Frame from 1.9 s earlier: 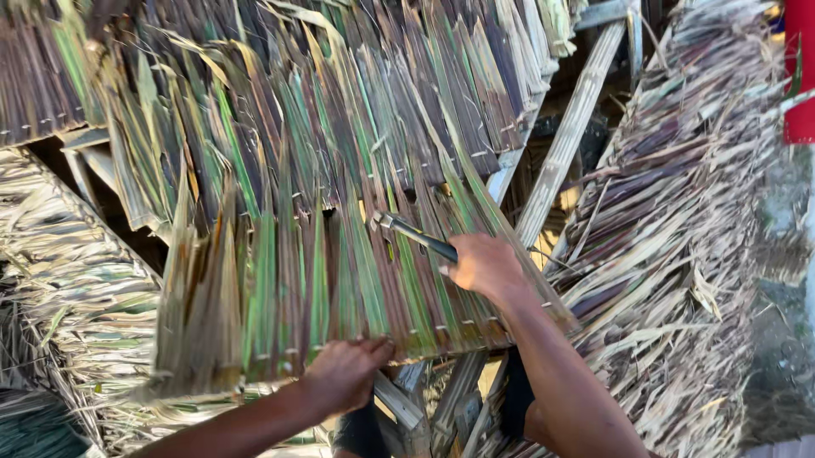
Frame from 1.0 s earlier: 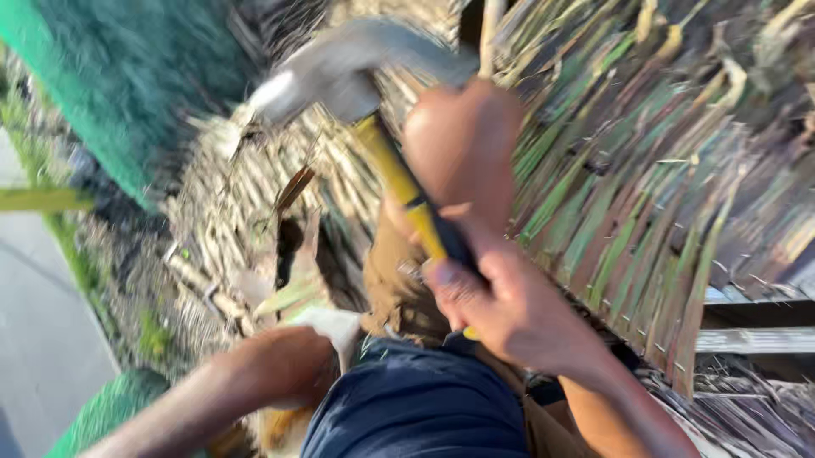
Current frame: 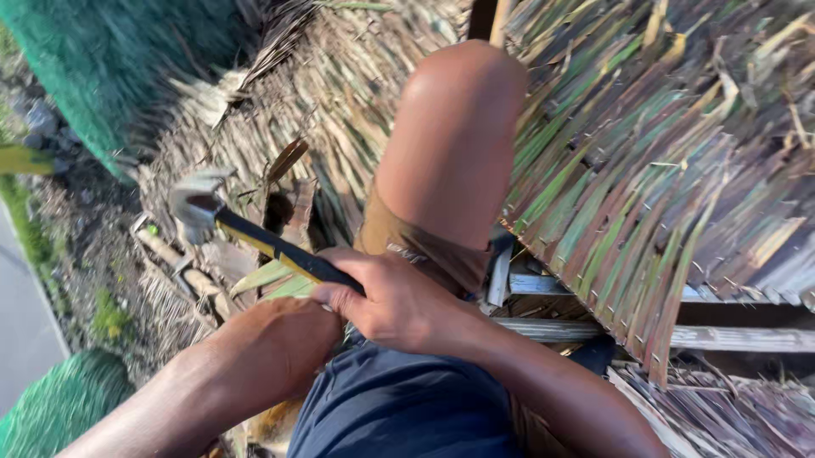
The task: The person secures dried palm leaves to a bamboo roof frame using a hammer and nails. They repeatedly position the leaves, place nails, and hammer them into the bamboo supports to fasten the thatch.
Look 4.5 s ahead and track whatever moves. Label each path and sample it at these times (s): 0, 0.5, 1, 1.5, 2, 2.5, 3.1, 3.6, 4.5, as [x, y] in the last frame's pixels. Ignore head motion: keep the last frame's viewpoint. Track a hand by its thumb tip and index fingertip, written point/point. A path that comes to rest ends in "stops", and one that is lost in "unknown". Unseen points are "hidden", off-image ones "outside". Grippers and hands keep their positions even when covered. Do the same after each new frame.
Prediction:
yellow and black claw hammer: [278, 249] [780, 222] [691, 268] outside [700, 234] [712, 226] [706, 227] [704, 256] [687, 275]
green and reddish-brown palm thatch panel: [611, 216] [611, 216] [599, 190] [721, 29] [600, 100] [621, 88] [614, 92] [619, 91] [623, 100]
left hand: [316, 358]/[315, 359] [588, 242]/[583, 243] [541, 226]/[536, 222] [623, 79]/[622, 77] [537, 129]/[535, 127] [555, 138]/[549, 137] [655, 225]/[665, 221] [653, 234]/[660, 231] [651, 232]/[671, 228]
right hand: [320, 291]/[312, 268] [777, 250]/[771, 262] [677, 281]/[680, 286] [795, 185]/outside [672, 236]/[681, 243] [679, 229]/[688, 232] [686, 237]/[692, 245] [696, 269]/[680, 287] [678, 285]/[664, 304]

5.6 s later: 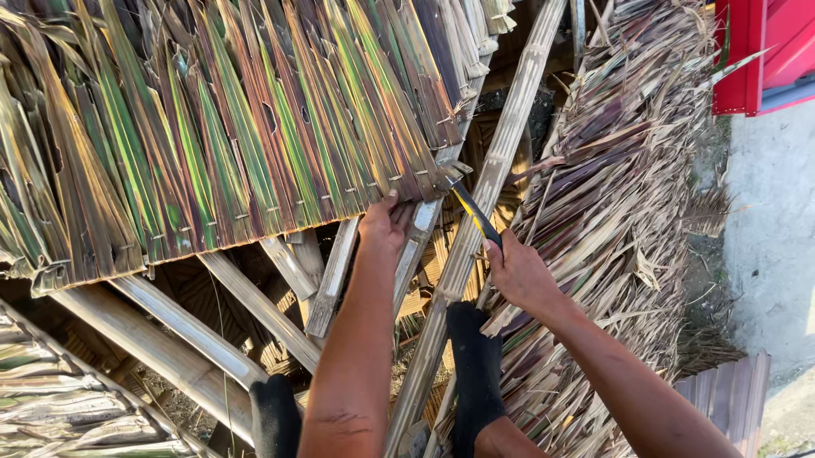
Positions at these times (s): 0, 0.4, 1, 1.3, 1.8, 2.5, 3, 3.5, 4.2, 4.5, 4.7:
yellow and black claw hammer: [476, 215] [476, 219] [462, 216] [510, 181] [471, 234] [467, 216] [439, 230] [387, 205] hidden outside outside
green and reddish-brown palm thatch panel: [223, 146] [214, 149] [195, 157] [186, 166] [203, 189] [236, 159] [250, 190] stops
left hand: [393, 193]/[395, 193] [398, 185]/[432, 221] [397, 183]/[426, 221] [396, 187]/[422, 231] [400, 180]/[420, 218] [396, 200]/[398, 206] [356, 178]/[365, 180] [264, 178]/[268, 183] outside outside outside
right hand: [486, 241]/[501, 255] [486, 241]/[499, 254] [483, 233]/[488, 242] [500, 237]/[498, 242] [483, 244]/[489, 255] [471, 247]/[479, 260] [441, 248]/[434, 270] [401, 248]/[402, 274] unknown

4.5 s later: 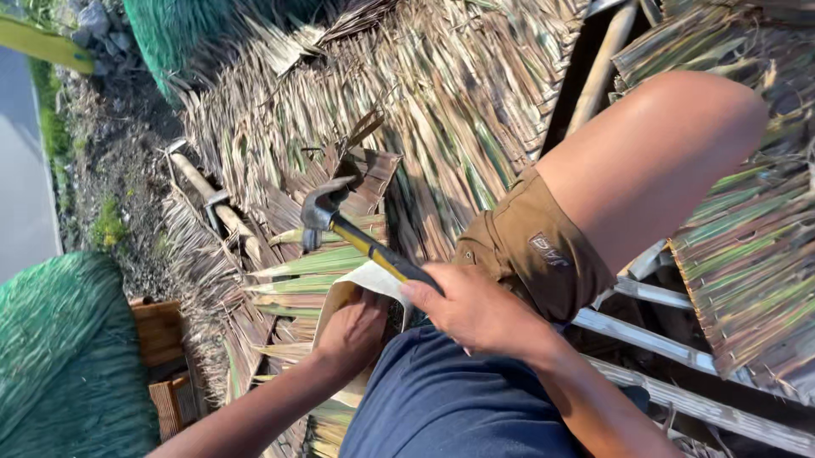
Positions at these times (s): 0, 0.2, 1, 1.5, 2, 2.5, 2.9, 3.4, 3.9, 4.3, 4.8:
yellow and black claw hammer: [377, 253] [353, 272] [390, 233] [444, 209] outside [650, 275] [682, 280] [664, 287] [651, 285] [652, 281] [699, 256]
left hand: [381, 332]/[384, 304] [380, 326]/[390, 286] [409, 301]/[407, 295] [390, 294]/[397, 286] [759, 274]/[761, 271] [637, 239]/[642, 236] [642, 243]/[647, 242] [627, 238]/[631, 233] [598, 221]/[599, 223] [636, 225]/[629, 228] [633, 222]/[622, 224]
right hand: [409, 286]/[428, 308] [374, 306]/[393, 302] [410, 281]/[424, 280] [485, 274]/[492, 278] outside/[792, 347] [637, 290]/[632, 300] [672, 293]/[656, 302] [657, 294]/[643, 303] [641, 295]/[632, 306] [643, 293]/[631, 304] [685, 270]/[669, 278]

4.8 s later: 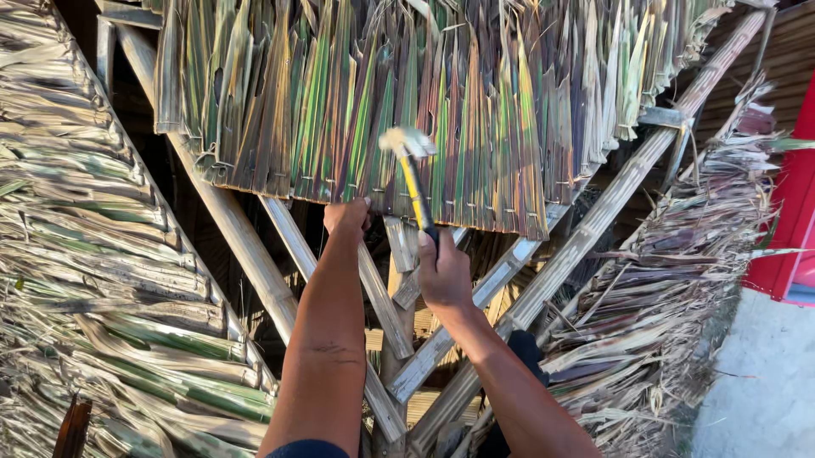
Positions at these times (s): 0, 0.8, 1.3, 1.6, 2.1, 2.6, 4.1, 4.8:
yellow and black claw hammer: [419, 204] [422, 227] hidden outside outside hidden [378, 231] [381, 246]
left hand: [367, 187]/[364, 200] [279, 161]/[274, 163] unknown
right hand: [424, 242]/[429, 249] [423, 248]/[427, 269] outside outside outside unknown

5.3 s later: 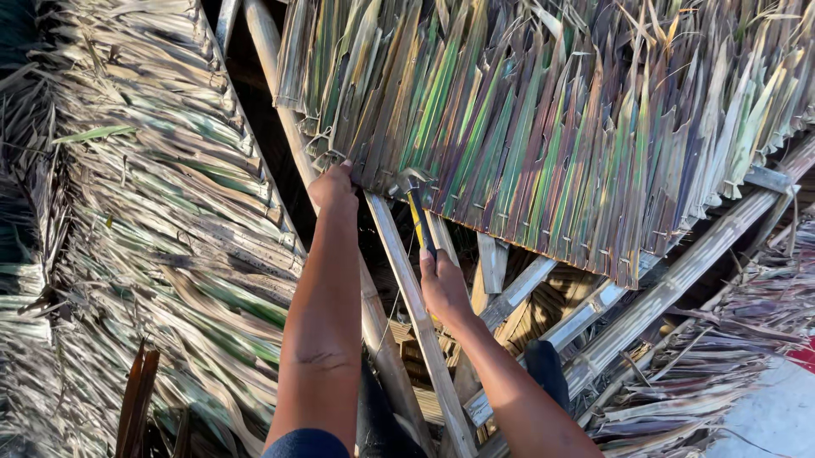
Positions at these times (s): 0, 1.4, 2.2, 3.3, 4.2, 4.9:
yellow and black claw hammer: [422, 226] [436, 197] [393, 182] outside outside hidden
left hand: [347, 159]/[339, 165] [381, 173]/[370, 200] [382, 175]/[376, 202] outside outside outside
right hand: [422, 252]/[424, 266] [440, 245]/[435, 254] [410, 229]/[419, 228] outside outside outside

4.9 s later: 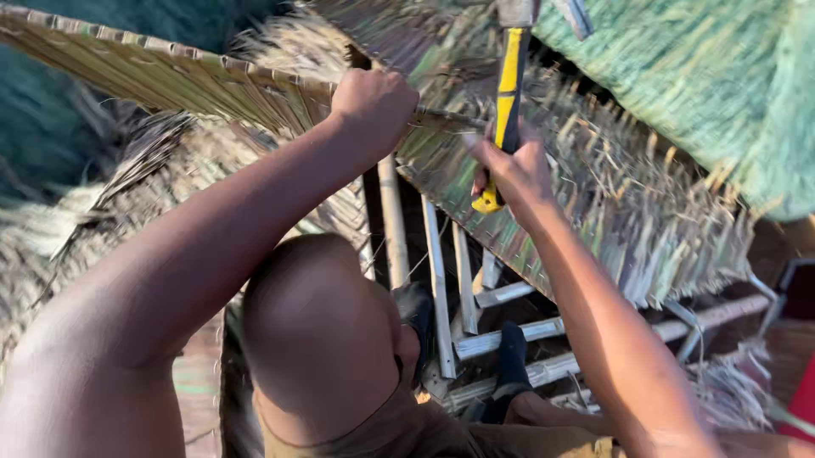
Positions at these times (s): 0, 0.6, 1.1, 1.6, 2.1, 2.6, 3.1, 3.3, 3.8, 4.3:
yellow and black claw hammer: [508, 92] [770, 148] [550, 261] [588, 234] [547, 259] [544, 264] [550, 265] [555, 249] [533, 154] [255, 304]
green and brown palm thatch panel: [216, 89] [663, 63] [517, 162] [530, 146] [515, 166] [513, 180] [506, 195] [510, 193] [562, 129] [562, 129]
left hand: [389, 117]/[390, 113] [678, 127]/[677, 124] [490, 217]/[476, 218] [480, 199]/[478, 200] [473, 219]/[466, 221] [467, 238]/[462, 240] [471, 256]/[464, 261] [481, 258]/[475, 266] [508, 170]/[508, 172] [291, 368]/[278, 340]
right hand: [473, 133]/[484, 148] [729, 159]/[721, 166] [537, 261]/[536, 265] [575, 232]/[581, 244] [544, 263]/[542, 273] [544, 266]/[541, 277] [550, 272]/[549, 282] [556, 257]/[556, 264] [538, 176]/[543, 189] [283, 325]/[292, 318]

